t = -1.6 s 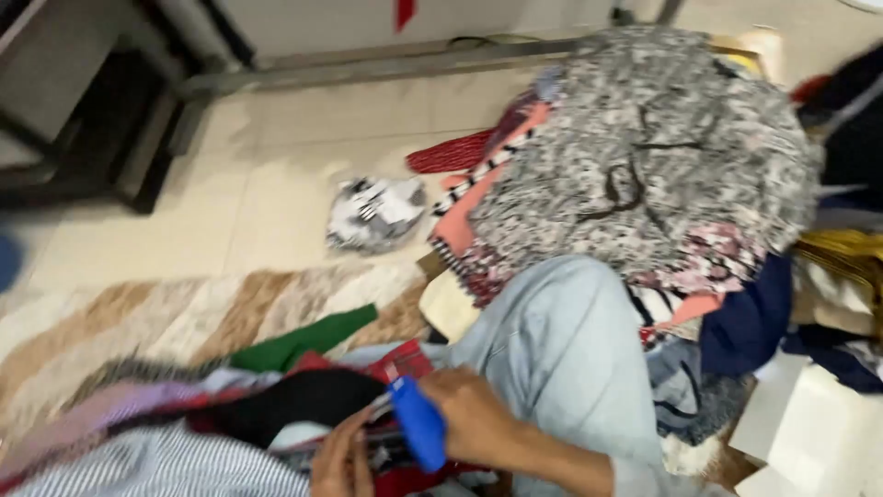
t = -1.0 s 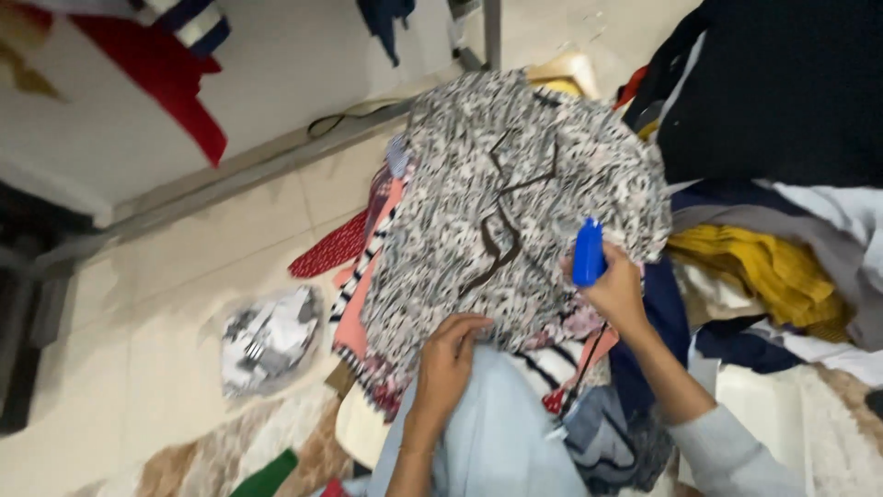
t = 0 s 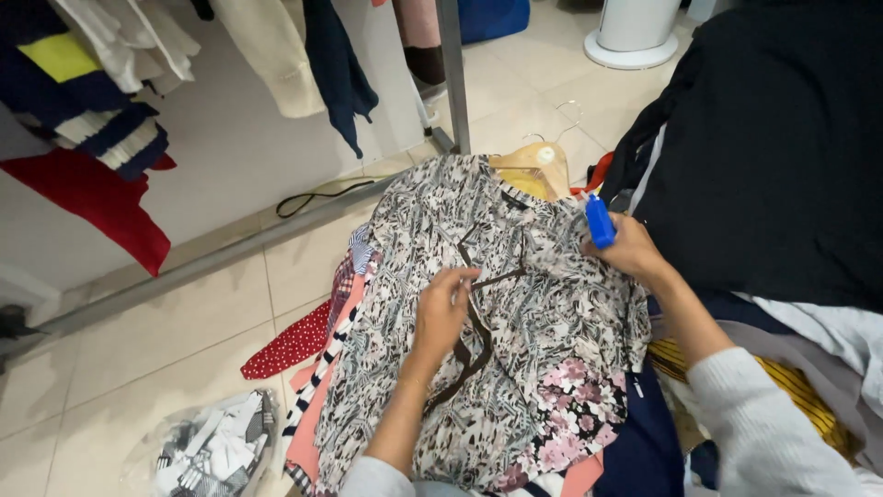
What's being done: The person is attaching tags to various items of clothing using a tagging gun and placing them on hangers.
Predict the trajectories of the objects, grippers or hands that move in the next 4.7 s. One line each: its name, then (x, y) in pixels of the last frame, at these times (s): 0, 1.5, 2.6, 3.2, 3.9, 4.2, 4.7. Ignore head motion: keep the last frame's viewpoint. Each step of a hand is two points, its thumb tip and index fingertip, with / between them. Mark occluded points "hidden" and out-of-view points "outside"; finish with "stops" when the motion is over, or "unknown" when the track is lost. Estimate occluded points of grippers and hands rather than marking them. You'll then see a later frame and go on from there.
blue tagging gun: (600, 221) outside outside outside outside outside outside
grey patterned blouse on wooden hanger: (483, 315) outside outside outside outside outside outside
left hand: (464, 291)/(483, 276) outside outside outside outside outside outside
right hand: (577, 253)/(590, 236) outside outside outside outside outside outside

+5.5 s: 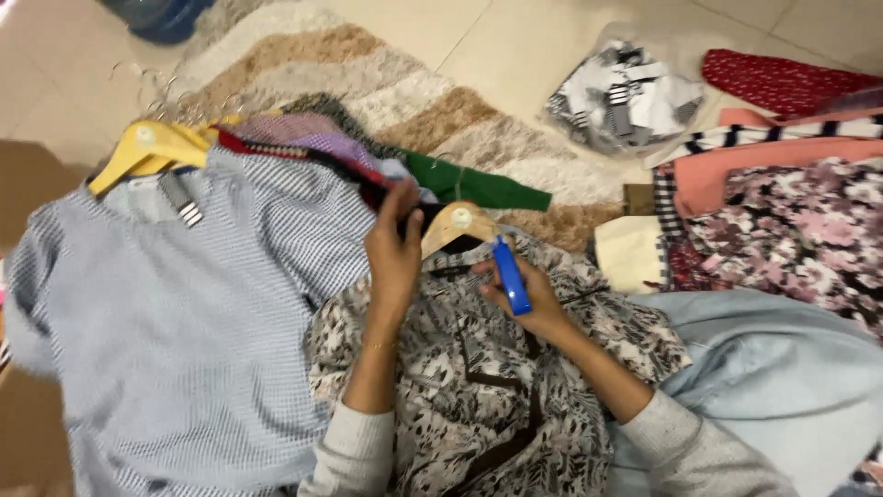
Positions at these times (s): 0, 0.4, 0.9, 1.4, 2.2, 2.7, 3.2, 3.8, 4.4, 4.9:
blue tagging gun: (510, 277) (659, 208) (721, 157) (694, 166) (693, 170) (736, 152) (722, 177) (598, 208) (577, 255) (575, 256)
grey patterned blouse on wooden hanger: (490, 376) (506, 323) stops
black and white striped tag: hidden hidden hidden hidden hidden (653, 57) (597, 170) (530, 241) (505, 253) (512, 254)
left hand: (417, 216)/(406, 177) (572, 187)/(582, 179) (618, 106)/(620, 103) (623, 65)/(623, 65) (622, 77)/(629, 63) (646, 57)/(633, 55) (581, 190)/(562, 188) (537, 262)/(520, 254) (512, 243)/(501, 238) (517, 248)/(512, 238)
right hand: (481, 288)/(496, 286) (633, 227)/(653, 198) (684, 173)/(709, 154) (665, 183)/(682, 170) (665, 188)/(678, 177) (698, 170)/(708, 162) (659, 175)/(678, 166) (540, 230)/(546, 224) (530, 275)/(536, 277) (527, 275)/(534, 274)

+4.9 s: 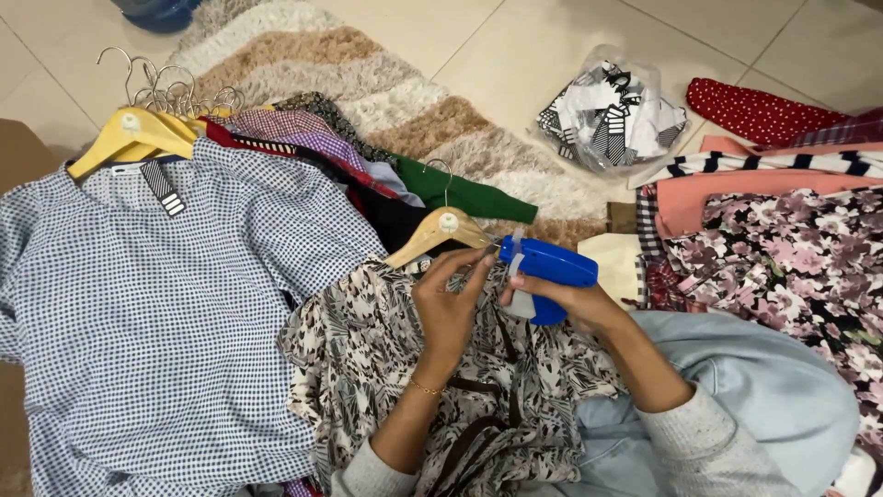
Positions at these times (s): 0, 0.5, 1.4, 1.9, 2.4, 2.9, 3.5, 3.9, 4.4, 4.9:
blue tagging gun: (546, 271) (547, 272) (533, 288) (505, 299) (498, 296) stops
black and white striped tag: (487, 265) (496, 272) (493, 300) (472, 310) (462, 301) (460, 302) stops
left hand: (492, 259)/(487, 249) (503, 268)/(503, 255) (504, 320)/(491, 300) (419, 284)/(419, 275) (428, 281)/(432, 281) (427, 282)/(433, 282) (429, 283)/(437, 283) (431, 281)/(428, 276) (431, 285)/(428, 284) (441, 291)/(433, 281)
right hand: (499, 287)/(506, 286) (507, 280)/(505, 270) (504, 300)/(504, 282) (467, 309)/(477, 301) (479, 297)/(475, 291) (474, 288)/(469, 285) (472, 290)/(467, 287) (477, 285)/(473, 288) (478, 286)/(471, 299) (476, 289)/(471, 302)

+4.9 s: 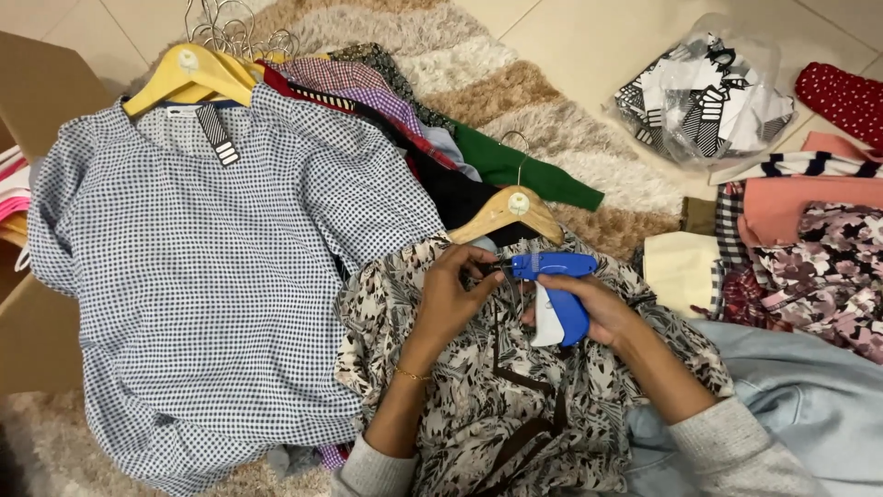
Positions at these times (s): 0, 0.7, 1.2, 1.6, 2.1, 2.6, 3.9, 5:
left hand: (502, 277)/(494, 264) (494, 274)/(494, 247) (490, 272)/(491, 242) (491, 271)/(490, 235) (493, 273)/(495, 241) (490, 263)/(493, 242) (496, 263)/(495, 245) (503, 274)/(496, 255)
right hand: (540, 279)/(528, 290) (540, 271)/(530, 281) (537, 269)/(527, 282) (540, 260)/(522, 287) (538, 255)/(520, 289) (538, 259)/(521, 287) (542, 270)/(533, 292) (532, 271)/(520, 283)

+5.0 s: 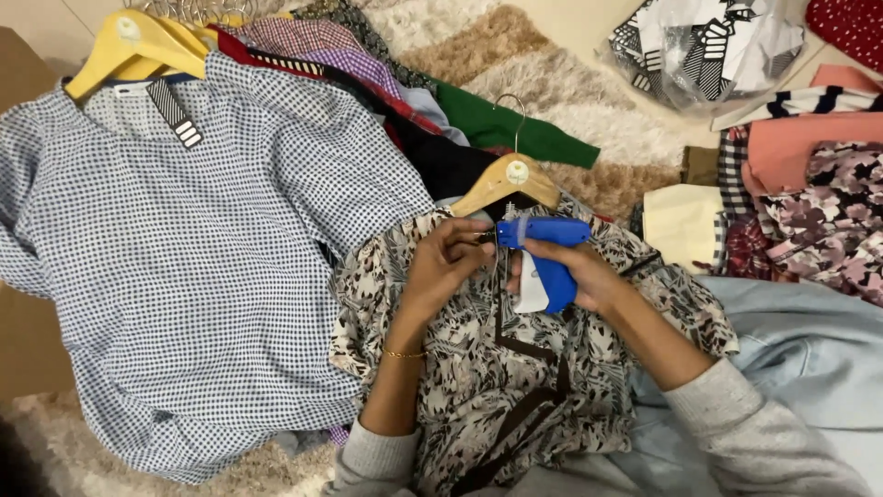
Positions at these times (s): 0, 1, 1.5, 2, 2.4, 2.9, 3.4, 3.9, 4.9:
blue tagging gun: (544, 254) (553, 260) (565, 252) (593, 239) (633, 210) (576, 230) (609, 220) (595, 206) (713, 163)
grey patterned blouse on wooden hanger: (517, 345) (522, 345) (519, 347) (514, 346) (515, 346) (528, 350) (532, 357) (516, 337) (537, 286)
black and white striped tag: (498, 269) (496, 274) (489, 276) (485, 271) (483, 271) (503, 247) (518, 290) (496, 269) (548, 222)
left hand: (495, 245)/(487, 224) (498, 257)/(491, 240) (505, 264)/(487, 241) (502, 245)/(492, 242) (499, 248)/(486, 241) (494, 244)/(483, 203) (515, 315)/(511, 288) (435, 233)/(415, 219) (569, 255)/(552, 250)
right hand: (525, 239)/(514, 253) (522, 246)/(527, 275) (536, 246)/(528, 251) (564, 236)/(561, 253) (590, 218)/(584, 216) (527, 252)/(541, 240) (559, 223)/(564, 228) (569, 255)/(590, 223) (673, 191)/(709, 176)

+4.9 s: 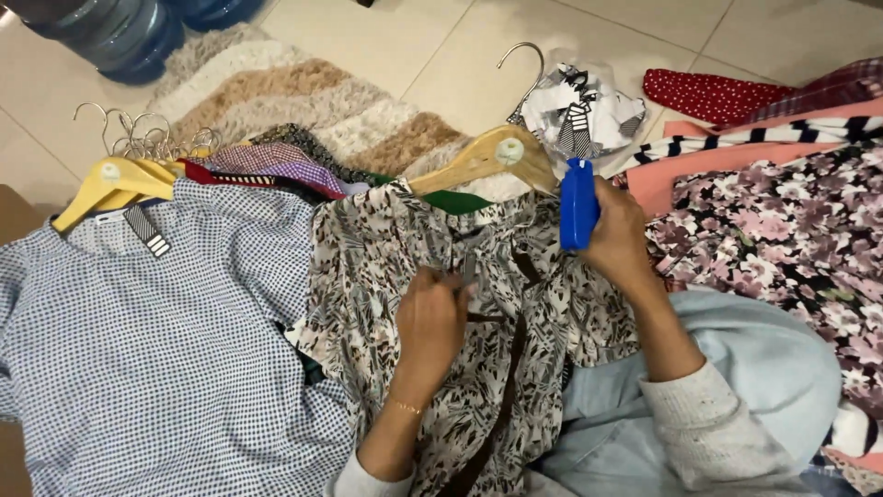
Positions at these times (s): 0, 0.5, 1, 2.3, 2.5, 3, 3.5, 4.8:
blue tagging gun: (578, 204) (575, 208) (567, 213) (582, 102) (408, 113) (117, 177) (201, 161) (712, 218)
grey patterned blouse on wooden hanger: (462, 324) (457, 323) (453, 330) (292, 304) (166, 382) outside (47, 370) (227, 246)
black and white striped tag: (466, 271) (471, 224) (115, 247) (115, 247) (115, 247) (115, 247) (115, 247) hidden
left hand: (477, 291)/(466, 290) (479, 239)/(466, 248) (475, 274)/(440, 261) (359, 495)/(382, 417) outside/(333, 454) outside outside (458, 236)/(482, 226)
right hand: (556, 230)/(578, 215) (555, 232)/(577, 220) (547, 235)/(569, 220) (541, 126)/(556, 116) (376, 154)/(395, 124) (119, 221)/(123, 188) (211, 205)/(217, 170) (673, 200)/(684, 195)

